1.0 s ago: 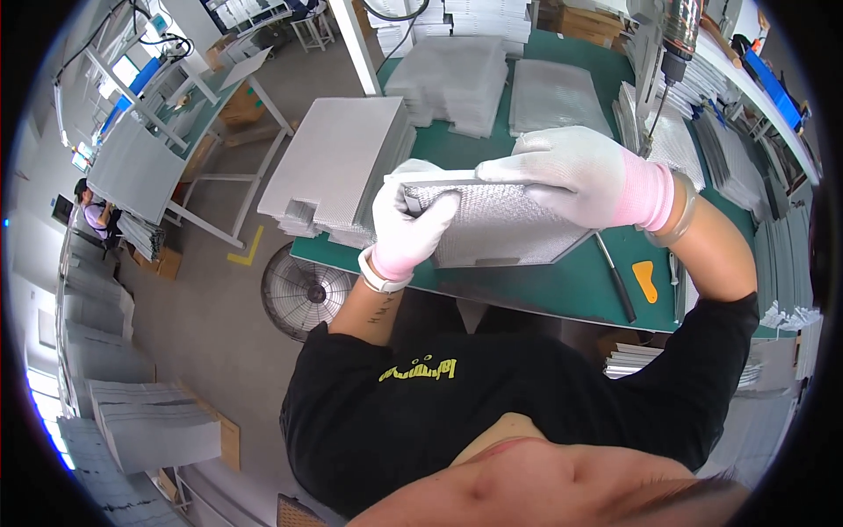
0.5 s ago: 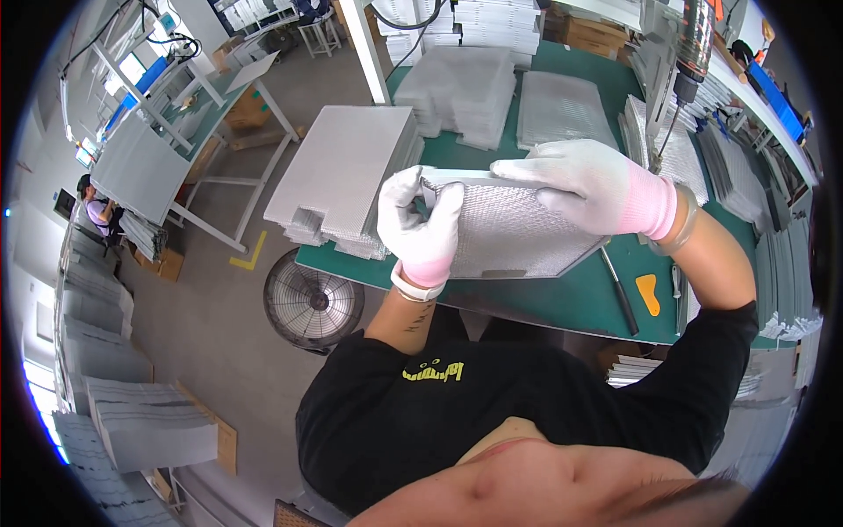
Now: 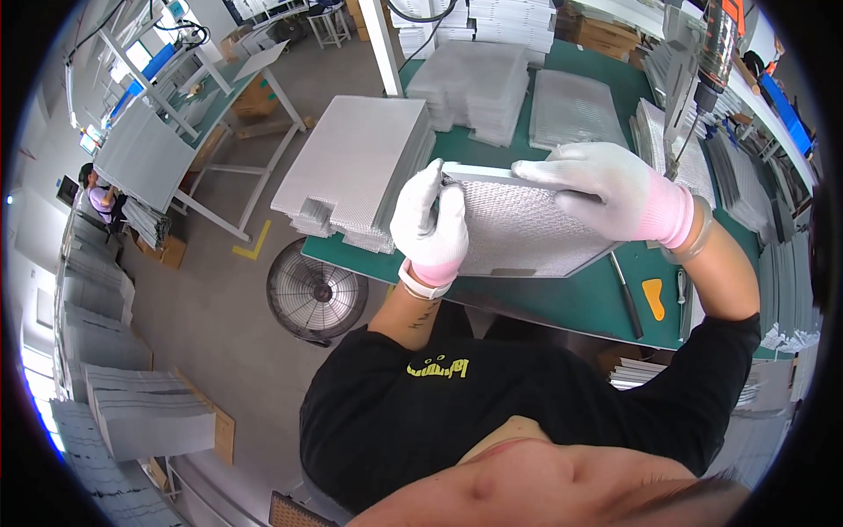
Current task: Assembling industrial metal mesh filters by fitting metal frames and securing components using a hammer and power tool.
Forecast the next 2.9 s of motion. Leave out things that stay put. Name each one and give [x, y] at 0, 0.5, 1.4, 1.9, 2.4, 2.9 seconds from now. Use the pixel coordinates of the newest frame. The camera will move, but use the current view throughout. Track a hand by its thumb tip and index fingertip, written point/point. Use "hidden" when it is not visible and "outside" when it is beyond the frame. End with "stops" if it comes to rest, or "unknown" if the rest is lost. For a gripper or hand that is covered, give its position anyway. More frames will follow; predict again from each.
framed metal mesh filter: [516, 224] [518, 228] [507, 244] [515, 236] [581, 170] [544, 174]
black-handled mallet: [623, 289] [623, 289] [623, 289] [623, 289] [623, 289] [657, 283]
left hand: [453, 188]/[433, 165] [458, 189]/[445, 167] [459, 204]/[446, 188] [471, 215]/[451, 194] [575, 139]/[609, 123] [615, 202]/[620, 191]
right hand: [572, 198]/[522, 169] [560, 193]/[521, 172] [490, 210]/[504, 190] [540, 219]/[545, 199] [622, 295]/[635, 275] [648, 291]/[647, 274]

